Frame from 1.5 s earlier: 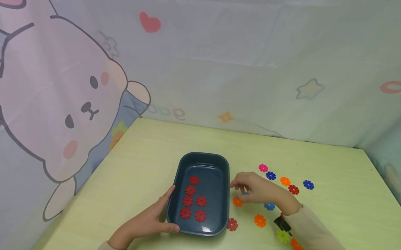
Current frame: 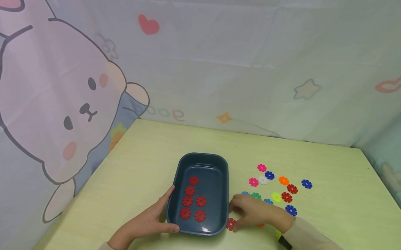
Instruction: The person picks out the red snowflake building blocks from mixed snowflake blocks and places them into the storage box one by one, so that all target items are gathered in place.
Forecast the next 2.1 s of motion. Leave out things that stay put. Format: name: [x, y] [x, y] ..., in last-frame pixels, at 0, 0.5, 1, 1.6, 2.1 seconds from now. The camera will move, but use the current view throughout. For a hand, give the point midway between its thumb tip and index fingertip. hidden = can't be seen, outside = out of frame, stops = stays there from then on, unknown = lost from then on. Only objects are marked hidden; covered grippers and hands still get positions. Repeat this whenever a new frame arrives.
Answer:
red snowflake block: [231, 224] [232, 222] [234, 223] [235, 222] [238, 220]
right hand: [227, 215] [228, 215] [231, 217] [232, 217] [235, 211]

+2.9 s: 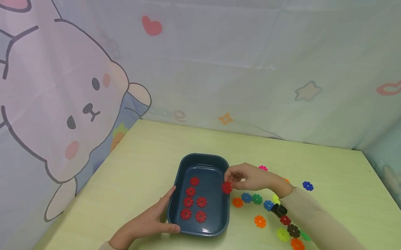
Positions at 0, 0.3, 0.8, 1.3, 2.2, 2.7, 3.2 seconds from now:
red snowflake block: [227, 187] [213, 185] [204, 185] [202, 189] stops
right hand: [225, 182] [212, 179] [203, 178] [202, 181] [202, 182] [201, 180] [207, 174]

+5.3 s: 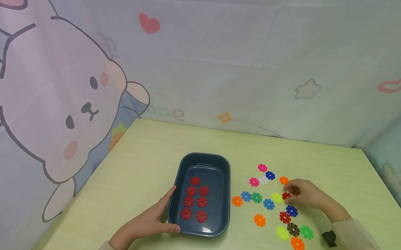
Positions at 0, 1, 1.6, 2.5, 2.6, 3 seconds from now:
red snowflake block: [287, 197] [288, 196] [287, 195] [268, 182] [263, 180] [240, 173]
right hand: [277, 193] [277, 193] [279, 190] [262, 177] [258, 176] [237, 169]

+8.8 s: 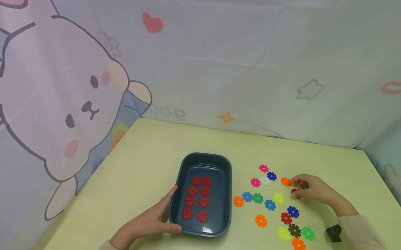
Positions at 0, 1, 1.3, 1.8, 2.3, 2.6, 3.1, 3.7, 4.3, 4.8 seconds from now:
red snowflake block: [296, 194] [297, 194] [296, 194] [296, 193] [297, 192] [296, 191] [292, 183] [270, 173] [242, 166] [221, 166]
right hand: [283, 185] [288, 190] [288, 190] [288, 191] [287, 191] [286, 190] [282, 182] [261, 172] [237, 167] [217, 165]

